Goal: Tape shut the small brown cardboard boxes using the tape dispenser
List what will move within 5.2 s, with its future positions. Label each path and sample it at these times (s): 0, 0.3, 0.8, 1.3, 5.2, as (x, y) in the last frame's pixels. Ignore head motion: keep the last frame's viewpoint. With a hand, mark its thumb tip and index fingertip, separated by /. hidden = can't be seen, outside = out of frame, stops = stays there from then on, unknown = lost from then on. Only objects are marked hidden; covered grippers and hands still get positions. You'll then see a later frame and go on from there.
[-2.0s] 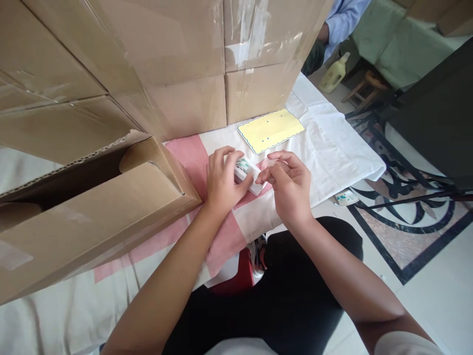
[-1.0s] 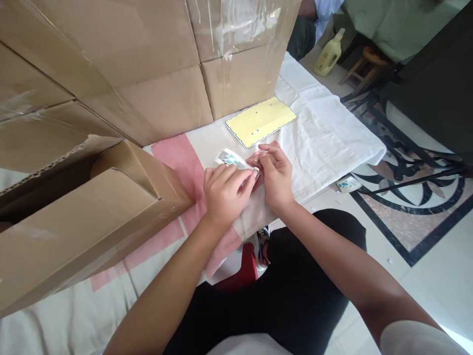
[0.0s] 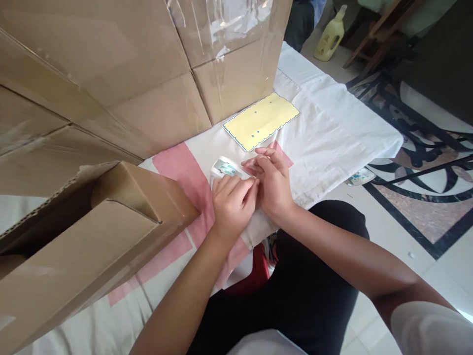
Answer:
white tape dispenser: (229, 173) (234, 171) (239, 173) (243, 175) (236, 181)
strip of clear tape: (254, 176) (250, 180) (255, 187) (254, 195) hidden
left hand: (255, 181)/(257, 186) (251, 185)/(253, 191) (255, 192)/(254, 200) (254, 205)/(250, 207) unknown

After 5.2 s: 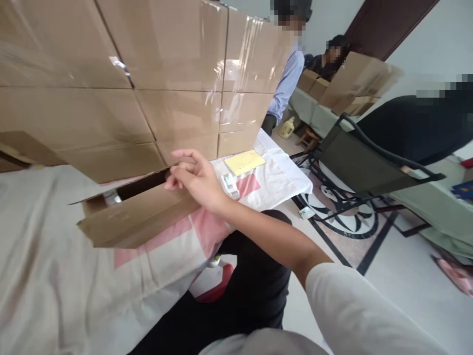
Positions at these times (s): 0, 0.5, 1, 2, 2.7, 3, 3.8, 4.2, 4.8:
small brown cardboard box: (140, 209) (140, 209) (140, 209) (145, 212) (158, 205) (158, 206) stops
strip of clear tape: hidden hidden (122, 207) hidden (117, 203) (143, 194) (145, 200) (153, 199) (156, 198)
right hand: (169, 167)/(173, 157) (158, 179)/(164, 164) (96, 235)/(109, 197) (177, 199)/(170, 184) (161, 219)/(159, 186) (166, 219)/(160, 193) (165, 220)/(160, 194) (165, 221)/(159, 194) (165, 221)/(154, 185)

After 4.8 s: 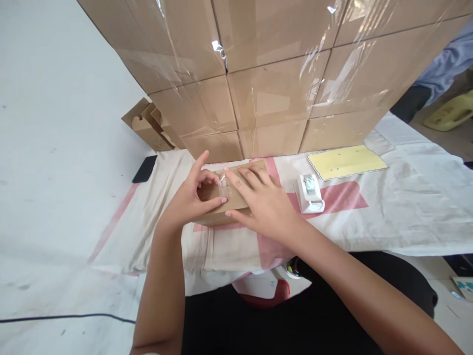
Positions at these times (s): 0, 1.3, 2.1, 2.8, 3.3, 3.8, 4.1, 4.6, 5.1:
small brown cardboard box: (225, 195) (227, 190) (229, 190) (244, 184) (244, 182) (241, 182) (242, 182) stops
strip of clear tape: (223, 185) (228, 182) (232, 182) (254, 168) stops
left hand: (226, 199)/(210, 151) (224, 175)/(223, 152) (225, 172)/(222, 152) (229, 186)/(222, 147) (225, 179)/(221, 144) (230, 184)/(228, 148) (229, 184)/(224, 148) (231, 170)/(226, 152) (228, 163)/(227, 153)
right hand: (226, 211)/(224, 172) (242, 200)/(220, 187) (248, 202)/(227, 200) (247, 199)/(231, 175) (251, 196)/(229, 177) (252, 195)/(226, 185) (243, 203)/(224, 187) (244, 200)/(223, 196) (249, 204)/(250, 178)

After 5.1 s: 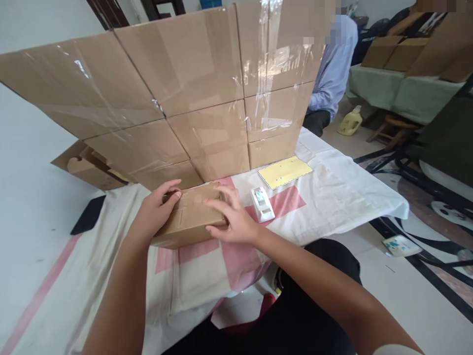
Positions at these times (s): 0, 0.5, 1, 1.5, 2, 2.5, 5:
small brown cardboard box: (191, 214) (199, 206) (338, 139) (311, 128) stops
small brown cardboard box: (85, 166) (85, 166) (85, 166) (85, 166) (96, 161) (96, 161) (159, 261)
left hand: (180, 193)/(181, 183) (155, 202)/(157, 194) (152, 261)/(152, 244) (94, 196)/(68, 195) (95, 176)/(94, 175) (89, 173)/(88, 174) unknown
right hand: (205, 228)/(201, 204) (236, 236)/(229, 198) (331, 153)/(355, 140) (169, 177)/(150, 167) (97, 180)/(110, 162) (101, 182)/(116, 165) (194, 273)/(188, 273)

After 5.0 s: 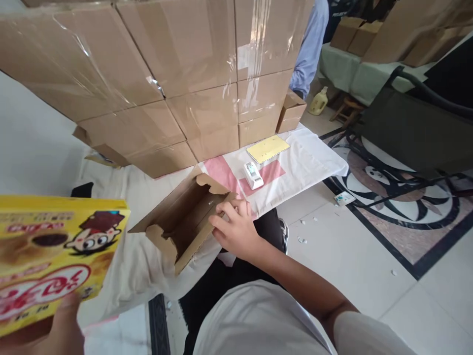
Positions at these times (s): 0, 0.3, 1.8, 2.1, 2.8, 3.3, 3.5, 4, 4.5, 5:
small brown cardboard box: (186, 219) (192, 217) (171, 225) (179, 219) (174, 217) stops
right hand: (216, 221)/(212, 222) (213, 219)/(208, 219) (202, 205)/(203, 187) (207, 197)/(204, 182) (267, 169)/(262, 172) (257, 174)/(257, 178) (255, 176)/(259, 177) (258, 179)/(265, 184) (262, 182)/(267, 187) (261, 185)/(263, 189)

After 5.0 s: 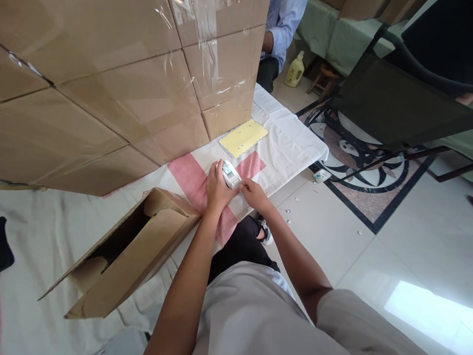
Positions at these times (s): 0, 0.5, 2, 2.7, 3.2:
small brown cardboard box: (126, 254) (126, 254) (142, 235) (144, 234) (153, 231)
white tape dispenser: (231, 175) (230, 176) (218, 181) stops
strip of clear tape: (240, 184) (242, 187) (116, 246) (133, 233) (136, 231)
left hand: (239, 184)/(220, 160) (240, 185)/(220, 160) (110, 257)/(120, 253) (128, 241)/(98, 230) (119, 237)/(113, 231)
right hand: (240, 186)/(243, 191) (246, 186)/(248, 192) (150, 240)/(140, 216) (149, 239)/(138, 217) (172, 238)/(150, 193)

